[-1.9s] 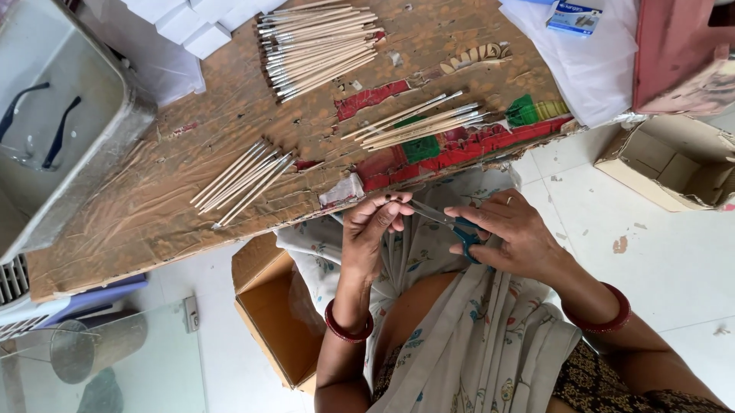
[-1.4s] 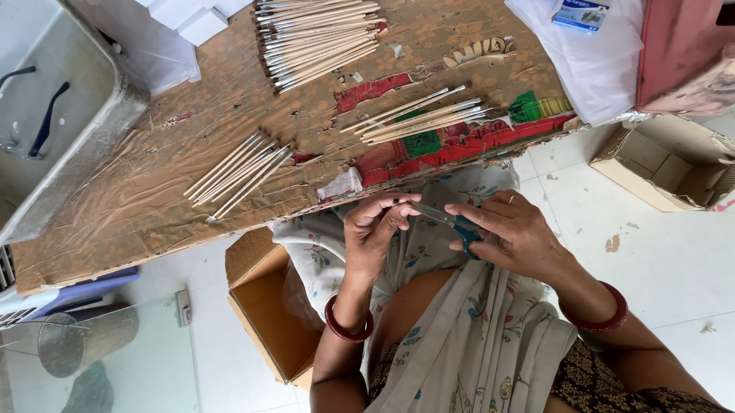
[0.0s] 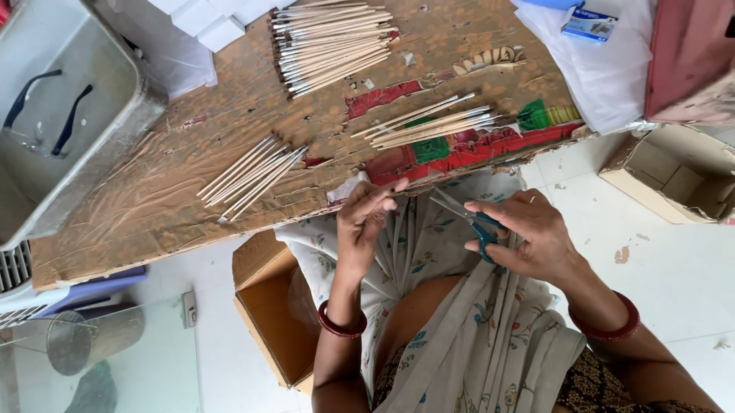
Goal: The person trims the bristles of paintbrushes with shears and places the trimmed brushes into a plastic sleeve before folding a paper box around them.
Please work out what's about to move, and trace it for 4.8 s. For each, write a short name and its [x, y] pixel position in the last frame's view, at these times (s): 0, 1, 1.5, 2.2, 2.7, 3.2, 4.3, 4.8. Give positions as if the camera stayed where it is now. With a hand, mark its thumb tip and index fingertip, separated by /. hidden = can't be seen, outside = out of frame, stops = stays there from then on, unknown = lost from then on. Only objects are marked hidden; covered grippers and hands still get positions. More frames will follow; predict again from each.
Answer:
teal-handled scissors: [474, 221] [464, 226] [466, 230] [481, 224] [494, 212] [500, 213] [469, 230] [474, 231]
wooden paintbrush: [362, 202] [373, 220] [373, 218] [296, 197] [281, 176] stops
wooden paintbrush: [404, 116] [404, 116] [404, 116] [404, 116] [393, 121] [395, 121] [379, 218] [381, 217]
left hand: [389, 206]/[393, 191] [420, 221]/[425, 207] [412, 214]/[416, 200] [336, 165]/[340, 158] [417, 98]/[434, 88] [415, 104]/[431, 89] [421, 216]/[429, 202] [418, 215]/[431, 202]
right hand: [478, 240]/[474, 200] [475, 250]/[458, 210] [485, 250]/[462, 216] [486, 244]/[473, 204] [494, 235]/[492, 197] [502, 235]/[499, 197] [484, 248]/[463, 210] [490, 243]/[468, 210]

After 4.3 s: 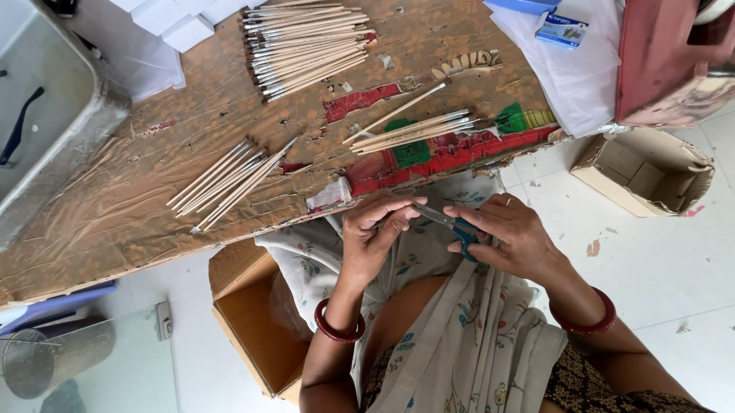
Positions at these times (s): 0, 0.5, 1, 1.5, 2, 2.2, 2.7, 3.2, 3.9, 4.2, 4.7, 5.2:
teal-handled scissors: [456, 226] [461, 227] [454, 225] [463, 212] [477, 209] [493, 208] [462, 217] [455, 227] [461, 224] [458, 229] [456, 228] [484, 214]
wooden paintbrush: [367, 213] [370, 213] [368, 213] [270, 194] [283, 170] [283, 170] [283, 170] [283, 170] [283, 170] [283, 170] [283, 170] hidden
wooden paintbrush: [394, 114] [394, 114] [394, 114] [394, 114] [395, 108] [387, 106] [374, 206] [372, 213] [384, 209] [380, 212] [382, 212] [314, 164]
left hand: [409, 211]/[418, 197] [407, 211]/[420, 198] [411, 213]/[412, 200] [323, 163]/[324, 151] [415, 93]/[428, 76] [407, 95]/[424, 71] [394, 211]/[402, 196] [398, 211]/[403, 199] [416, 218]/[420, 201] [410, 213]/[413, 201] [418, 218]/[416, 206] [353, 144]/[347, 131]
right hand: [470, 244]/[450, 206] [476, 239]/[456, 206] [464, 244]/[448, 210] [467, 239]/[457, 200] [476, 234]/[473, 195] [490, 231]/[492, 190] [469, 237]/[459, 201] [468, 245]/[452, 209] [468, 247]/[456, 210] [473, 248]/[455, 215] [465, 247]/[454, 213] [485, 233]/[481, 196]

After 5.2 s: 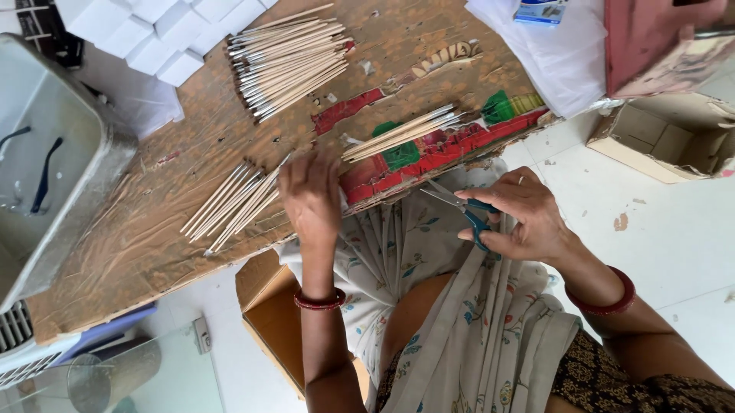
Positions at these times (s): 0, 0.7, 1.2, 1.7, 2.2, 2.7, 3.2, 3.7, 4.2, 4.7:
teal-handled scissors: [469, 210] [472, 205] [456, 219] [445, 226] [445, 225] [454, 217] [452, 218] [473, 209] [446, 226] [446, 228]
wooden paintbrush: [289, 187] [265, 201] [265, 201] [265, 201] [265, 201] [265, 201] hidden hidden hidden hidden
wooden paintbrush: [399, 130] [372, 122] [355, 216] [353, 225] [351, 230] [318, 210] [272, 190] stops
wooden paintbrush: hidden hidden hidden hidden hidden [389, 123] [373, 138] [356, 176] [341, 232] [340, 236]
left hand: [334, 157]/[326, 147] [376, 119]/[389, 84] [374, 212]/[379, 197] [389, 218]/[393, 202] [397, 225]/[399, 210] [341, 188]/[347, 178] [406, 106]/[412, 92] [392, 153]/[399, 134] [385, 216]/[392, 202] [402, 223]/[404, 209]
right hand: [474, 228]/[462, 193] [473, 226]/[466, 191] [470, 233]/[449, 201] [461, 245]/[436, 208] [460, 242]/[435, 209] [458, 233]/[445, 200] [465, 240]/[442, 208] [475, 226]/[469, 189] [464, 241]/[436, 211] [462, 243]/[436, 212]

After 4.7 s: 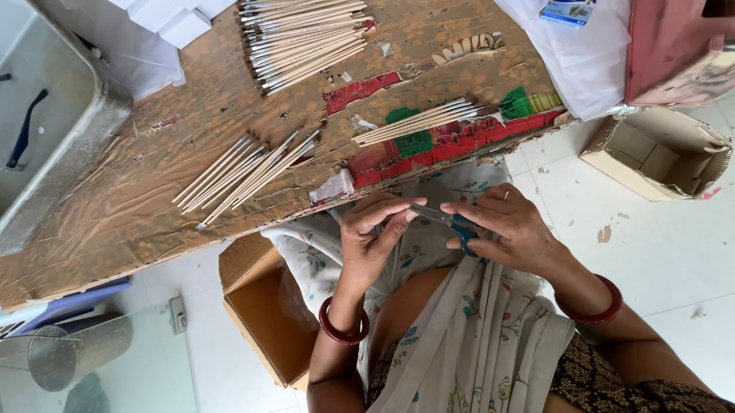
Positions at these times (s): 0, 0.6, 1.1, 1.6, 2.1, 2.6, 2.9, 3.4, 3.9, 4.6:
teal-handled scissors: [455, 223] [473, 212] [484, 209] [493, 207] [469, 222] [461, 221] [459, 223] [457, 224] [476, 214] [461, 227]
wooden paintbrush: [367, 212] [319, 178] stops
wooden paintbrush: hidden [413, 134] [412, 138] [394, 150] [391, 203] [375, 210] [374, 211] [373, 216] [280, 195] [289, 182]
wooden paintbrush: hidden [415, 137] [413, 141] [384, 158] [382, 202] [367, 216] [366, 217] [363, 222] [290, 200] [378, 214]
left hand: [413, 214]/[417, 199] [378, 150]/[376, 135] [438, 132]/[443, 107] [391, 168]/[398, 139] [392, 205]/[400, 189] [395, 206]/[404, 194] [402, 208]/[408, 199] [408, 214]/[413, 205] [317, 168]/[318, 151] [409, 211]/[416, 198]
right hand: [469, 239]/[448, 206] [471, 235]/[467, 195] [484, 229]/[481, 191] [486, 230]/[488, 191] [478, 240]/[463, 204] [476, 238]/[455, 204] [468, 241]/[452, 206] [464, 242]/[450, 207] [480, 236]/[474, 200] [476, 244]/[457, 209]

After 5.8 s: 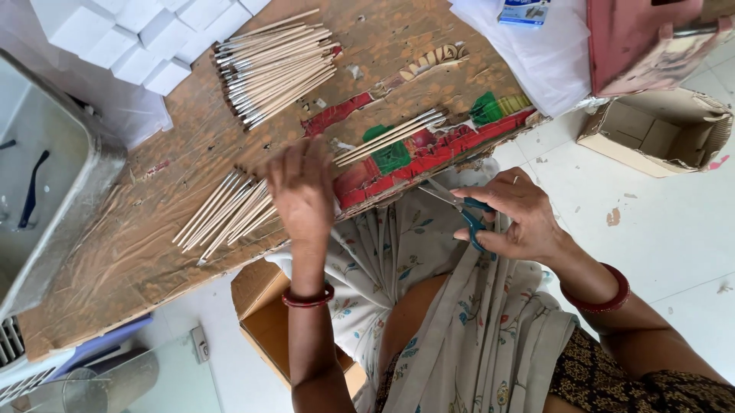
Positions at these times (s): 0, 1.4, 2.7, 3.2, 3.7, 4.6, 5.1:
teal-handled scissors: [466, 210] [463, 213] [452, 223] [465, 211] [467, 209] [451, 219] [458, 217]
wooden paintbrush: [390, 139] [384, 201] [367, 221] [341, 220] [279, 192] [270, 191] [270, 191]
wooden paintbrush: [386, 134] [374, 202] [360, 227] [339, 227] [276, 212] [363, 217] [338, 220]
left hand: [326, 152]/[319, 138] [379, 205]/[387, 189] [396, 216]/[401, 205] [377, 202]/[379, 188] [312, 169]/[311, 148] [396, 211]/[403, 198] [379, 204]/[380, 189]
right hand: [467, 228]/[458, 191] [472, 233]/[457, 199] [460, 244]/[441, 209] [474, 226]/[457, 194] [473, 230]/[459, 194] [462, 239]/[440, 204] [468, 236]/[449, 201]

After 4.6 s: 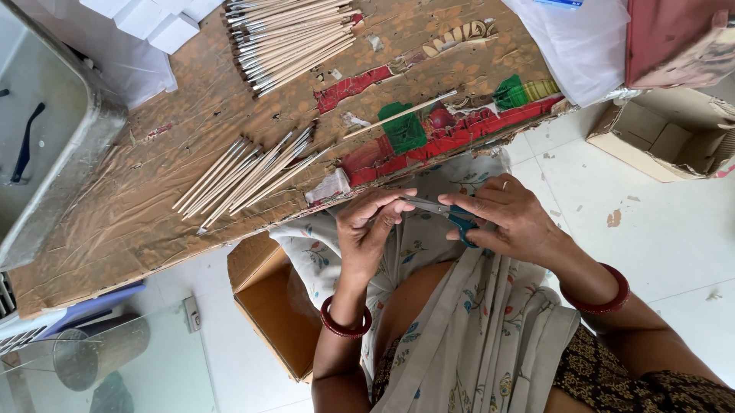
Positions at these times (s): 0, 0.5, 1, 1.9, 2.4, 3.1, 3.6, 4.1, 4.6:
teal-handled scissors: [455, 213] [462, 211] [465, 208] [480, 227] [425, 293] [369, 311] [355, 322] [363, 311] [381, 313]
wooden paintbrush: [365, 209] [340, 210] [266, 193] hidden hidden hidden hidden hidden hidden
wooden paintbrush: [400, 115] [400, 115] [400, 115] [419, 111] hidden hidden hidden hidden hidden
left hand: [400, 203]/[407, 190] [383, 195]/[384, 180] [344, 141]/[342, 116] [429, 127]/[431, 106] [316, 223]/[309, 218] [355, 264]/[355, 260] [356, 246]/[355, 241] [372, 261]/[358, 250] [348, 257]/[344, 256]
right hand: [465, 233]/[444, 197] [471, 230]/[454, 194] [465, 230]/[457, 193] [461, 235]/[451, 205] [408, 290]/[395, 260] [366, 307]/[339, 281] [353, 316]/[327, 292] [359, 309]/[338, 282] [373, 306]/[352, 281]

